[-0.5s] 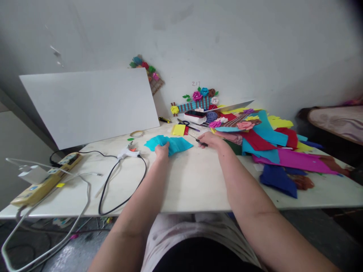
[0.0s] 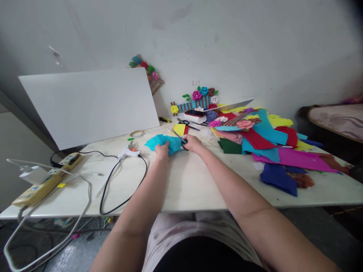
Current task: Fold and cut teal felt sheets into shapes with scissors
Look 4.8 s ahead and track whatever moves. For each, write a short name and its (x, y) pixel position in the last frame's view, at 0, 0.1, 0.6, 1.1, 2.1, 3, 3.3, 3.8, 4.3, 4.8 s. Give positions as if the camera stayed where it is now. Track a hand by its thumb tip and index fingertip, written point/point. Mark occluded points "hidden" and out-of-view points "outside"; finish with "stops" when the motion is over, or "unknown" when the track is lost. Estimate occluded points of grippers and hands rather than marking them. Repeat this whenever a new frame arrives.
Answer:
black-handled scissors: (181, 138) (181, 138) (196, 129) (206, 126) (183, 139) (186, 141) (181, 138) (178, 143) (181, 142) (185, 142)
right hand: (182, 147)/(182, 140) (183, 146)/(182, 140) (196, 135)/(196, 130) (208, 132)/(209, 128) (180, 144)/(181, 138) (180, 140)/(183, 139) (176, 138)/(178, 140) (171, 143)/(173, 143) (175, 142)/(179, 145) (180, 142)/(185, 146)

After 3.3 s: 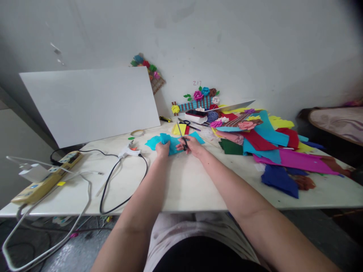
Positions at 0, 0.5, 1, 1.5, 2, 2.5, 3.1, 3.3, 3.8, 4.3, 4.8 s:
black-handled scissors: (183, 138) (179, 143) (182, 142) (186, 142) (187, 143) (194, 148) (187, 146) (186, 146) (184, 144) stops
left hand: (169, 142)/(166, 145) (169, 141)/(166, 145) (168, 141)/(165, 145) (169, 141)/(166, 144) (170, 138)/(167, 141) (168, 137)/(167, 138) stops
right hand: (177, 138)/(179, 140) (172, 142)/(174, 143) (176, 141)/(180, 144) (181, 142)/(186, 146) (183, 143)/(187, 147) (192, 149)/(194, 155) (185, 146)/(188, 153) (183, 146)/(187, 153) (181, 145)/(184, 151) stops

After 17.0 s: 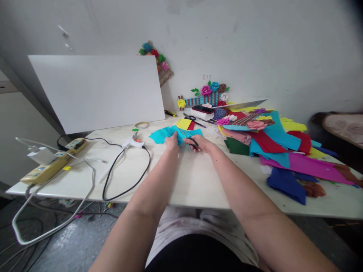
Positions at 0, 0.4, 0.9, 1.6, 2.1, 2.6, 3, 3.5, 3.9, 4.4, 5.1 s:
black-handled scissors: (188, 138) (188, 138) (188, 138) (188, 138) (188, 138) (191, 139) (202, 137) (197, 138) (198, 138) (194, 138) (189, 137)
right hand: (182, 141)/(189, 145) (183, 139)/(188, 145) (183, 140)/(189, 145) (182, 141)/(190, 144) (181, 141)/(190, 144) (188, 141)/(194, 146) (201, 137)/(203, 144) (196, 138)/(199, 144) (196, 139)/(200, 144) (193, 138)/(196, 144) (185, 137)/(190, 143)

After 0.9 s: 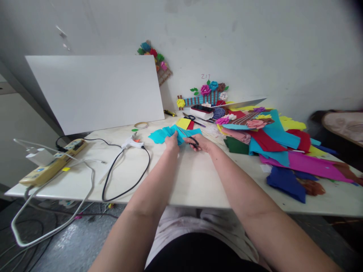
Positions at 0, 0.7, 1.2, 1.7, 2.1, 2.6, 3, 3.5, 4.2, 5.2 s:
black-handled scissors: (188, 138) (188, 137) (188, 138) (190, 139) (202, 137) (197, 138) (197, 138) (194, 137) (188, 137) (187, 135)
right hand: (182, 139)/(189, 144) (182, 140)/(189, 143) (181, 141)/(189, 144) (187, 141)/(193, 145) (200, 137)/(203, 143) (196, 138)/(198, 144) (196, 138)/(199, 144) (193, 138)/(196, 144) (184, 137)/(190, 142) (183, 136)/(188, 142)

